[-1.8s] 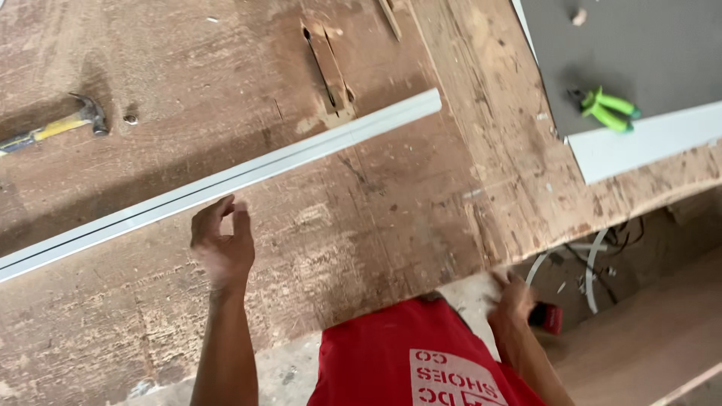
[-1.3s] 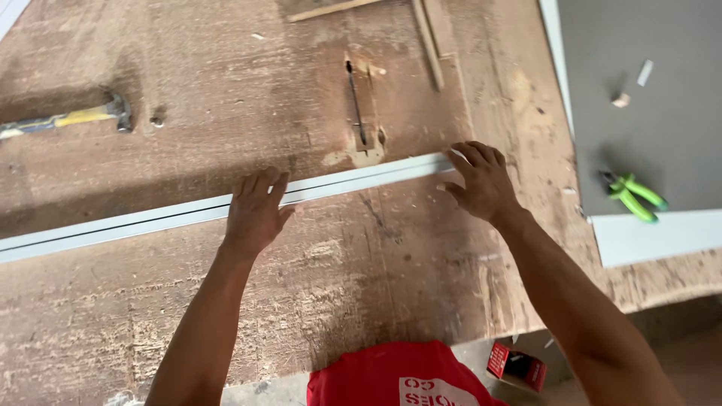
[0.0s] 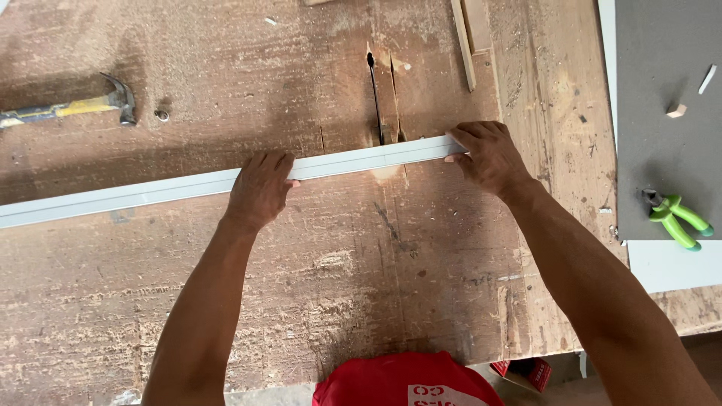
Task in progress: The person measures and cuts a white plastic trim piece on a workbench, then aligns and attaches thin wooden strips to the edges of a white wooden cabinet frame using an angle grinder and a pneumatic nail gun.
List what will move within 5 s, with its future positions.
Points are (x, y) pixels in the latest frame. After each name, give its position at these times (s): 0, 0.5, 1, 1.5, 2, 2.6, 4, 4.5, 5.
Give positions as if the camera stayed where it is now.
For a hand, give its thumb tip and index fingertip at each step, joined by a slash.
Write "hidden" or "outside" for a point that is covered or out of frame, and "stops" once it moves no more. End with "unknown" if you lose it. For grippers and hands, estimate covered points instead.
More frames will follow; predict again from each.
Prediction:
long wooden strip with white facing: (203, 179) (199, 177) (196, 175) (192, 172) (189, 170) (201, 170) hidden hidden (189, 180)
long wooden strip with white facing: (204, 191) (200, 187) (198, 185) (194, 182) (192, 180) (203, 181) hidden hidden (190, 191)
left hand: (292, 188)/(293, 164) (290, 184)/(292, 160) (290, 182)/(292, 158) (290, 178)/(291, 155) (293, 175)/(294, 152) (302, 169)/(300, 147) outside unknown
right hand: (452, 162)/(448, 139) (452, 156)/(446, 134) (452, 153)/(445, 132) (452, 150)/(445, 128) (452, 147)/(446, 125) (448, 143)/(446, 116) unknown

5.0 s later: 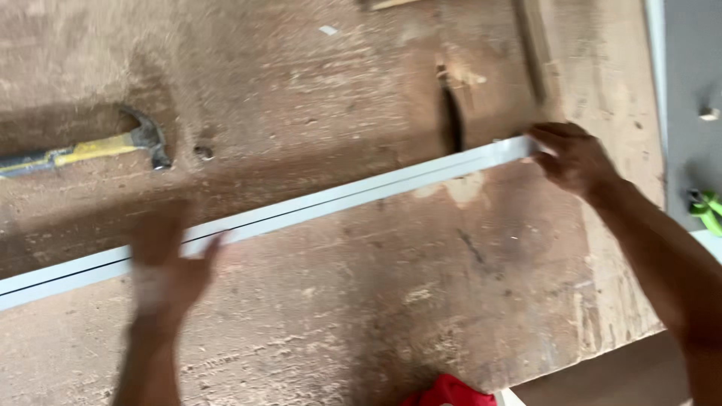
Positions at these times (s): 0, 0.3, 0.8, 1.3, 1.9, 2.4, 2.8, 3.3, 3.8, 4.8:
long wooden strip with white facing: (243, 219) (237, 226) (232, 225) (229, 219) (227, 214) (228, 208) (226, 209) (201, 209) (244, 310) (426, 395)
long wooden strip with white facing: (246, 231) (239, 240) (235, 238) (232, 232) (231, 227) (230, 221) (230, 221) (205, 221) (243, 328) outside
pair of short white strip offcuts: hidden hidden hidden hidden hidden hidden hidden (494, 125) (576, 136) (576, 136)
left hand: (219, 236)/(189, 209) (323, 229)/(322, 190) (315, 208)/(314, 182) (314, 207)/(314, 180) (312, 201)/(312, 176) (312, 199)/(311, 174) (312, 197)/(312, 173) (313, 193)/(314, 165) (335, 288)/(319, 255) outside
right hand: (528, 160)/(527, 136) (528, 153)/(522, 131) (527, 152)/(521, 133) (528, 151)/(518, 131) (523, 148)/(513, 127) (522, 146)/(514, 125) (525, 145)/(518, 122) (530, 140)/(524, 118) (668, 365)/(667, 357) outside/(614, 391)

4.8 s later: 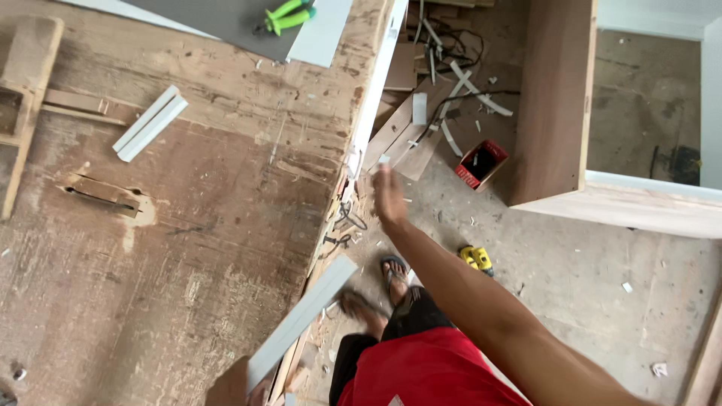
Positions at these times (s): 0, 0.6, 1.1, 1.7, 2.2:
long wooden strip with white facing: (276, 336) outside (503, 176) outside outside
long wooden strip with white facing: (285, 344) outside (490, 181) outside outside
left hand: (274, 377)/(263, 363) outside/(409, 400) outside/(554, 381) outside outside
right hand: (386, 173)/(374, 178) outside/(448, 393) outside outside outside

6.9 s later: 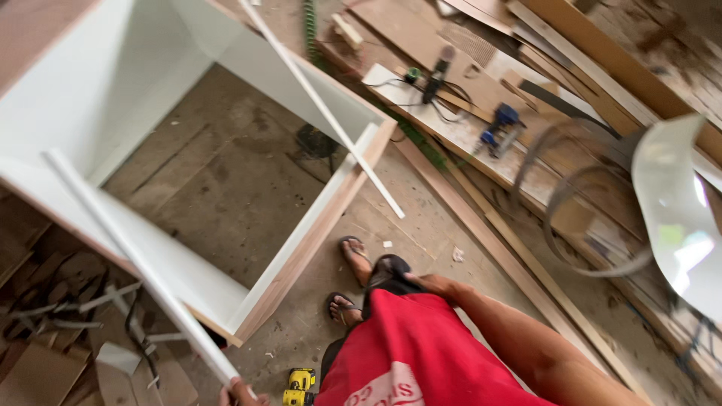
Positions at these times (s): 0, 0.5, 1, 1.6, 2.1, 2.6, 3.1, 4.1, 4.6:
long wooden strip with white facing: (319, 104) (310, 86) (316, 87) (325, 89) (287, 93) (269, 81) (273, 67) (295, 32) (303, 19)
long wooden strip with white facing: (175, 310) (215, 332) (257, 353) (273, 269) (259, 266) (253, 261) (253, 264) (310, 147) (310, 147)
right hand: (401, 279)/(409, 293) (388, 220)/(403, 201) (395, 199)/(396, 189) (437, 173)/(442, 172) (414, 172)/(416, 161) (404, 168)/(411, 158) (407, 160)/(411, 153) (447, 113)/(437, 105) (431, 108)/(419, 103)

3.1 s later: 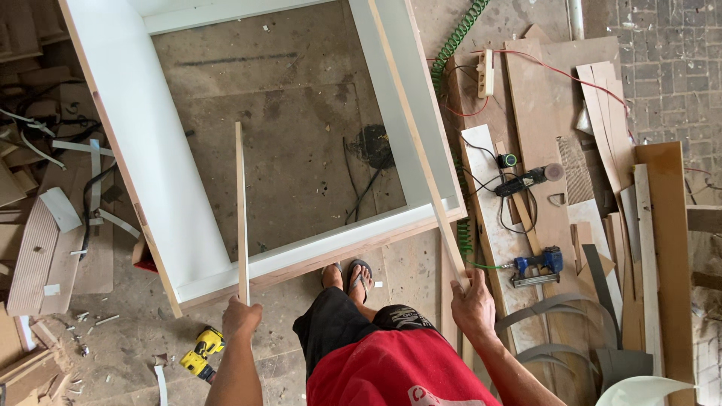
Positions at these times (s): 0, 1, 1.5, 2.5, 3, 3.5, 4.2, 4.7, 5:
long wooden strip with white facing: (414, 138) (464, 116) (481, 104) (440, 126) (436, 140) (442, 155) (450, 166) (461, 151) (466, 146)
long wooden strip with white facing: (243, 248) (379, 202) stops
left hand: (257, 311)/(237, 305) (446, 159)/(445, 157) (474, 168)/(440, 159) (438, 143)/(426, 125) (444, 141)/(429, 121) (444, 142)/(443, 138) (443, 139)/(435, 148) (445, 138)/(443, 122) (450, 151)/(428, 130)
right hand: (456, 288)/(465, 283) (527, 273)/(523, 254) (516, 256)/(508, 235) (445, 185)/(449, 171) (472, 185)/(467, 175) (467, 213)/(464, 198) (462, 213)/(462, 196) (461, 219)/(471, 196) (476, 218)/(479, 205)

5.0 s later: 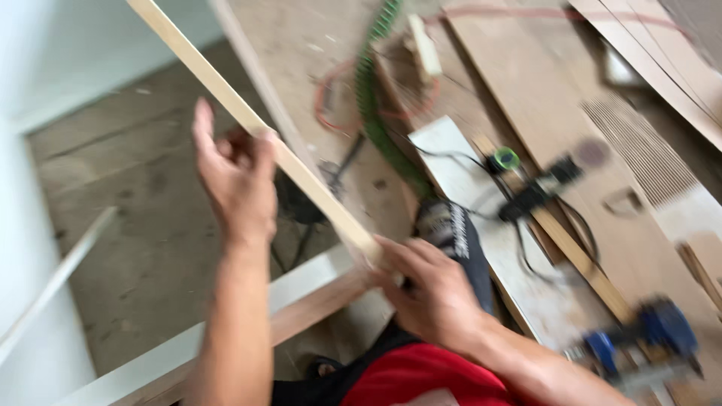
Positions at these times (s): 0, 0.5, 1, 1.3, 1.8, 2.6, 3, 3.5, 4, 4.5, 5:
long wooden strip with white facing: (231, 101) (246, 341) (192, 334) (185, 325) (240, 292) (267, 282) (311, 272) (311, 272) (311, 272) (255, 291) (241, 298)
angle grinder with sanding disc: (553, 183) (553, 183) (553, 183) (553, 183) (553, 183) (571, 183) (577, 184) (586, 186) (604, 208) (531, 262) (522, 262)
left hand: (264, 140)/(203, 110) (285, 321)/(324, 312) (288, 304)/(316, 314) (278, 327)/(285, 319) (330, 288)/(314, 269) (320, 298)/(292, 281) (532, 294)/(517, 266) (550, 279)/(530, 271) (544, 305)/(529, 297) (405, 242)/(394, 220) (405, 244)/(392, 236)
right hand: (375, 279)/(376, 246) (457, 214)/(432, 202) (448, 198)/(426, 182) (450, 192)/(434, 179) (504, 187)/(484, 166) (544, 191)/(546, 194) (566, 207)/(546, 186) (594, 202)/(556, 188) (584, 224)/(570, 220) (529, 302)/(514, 301) (522, 303)/(510, 308)

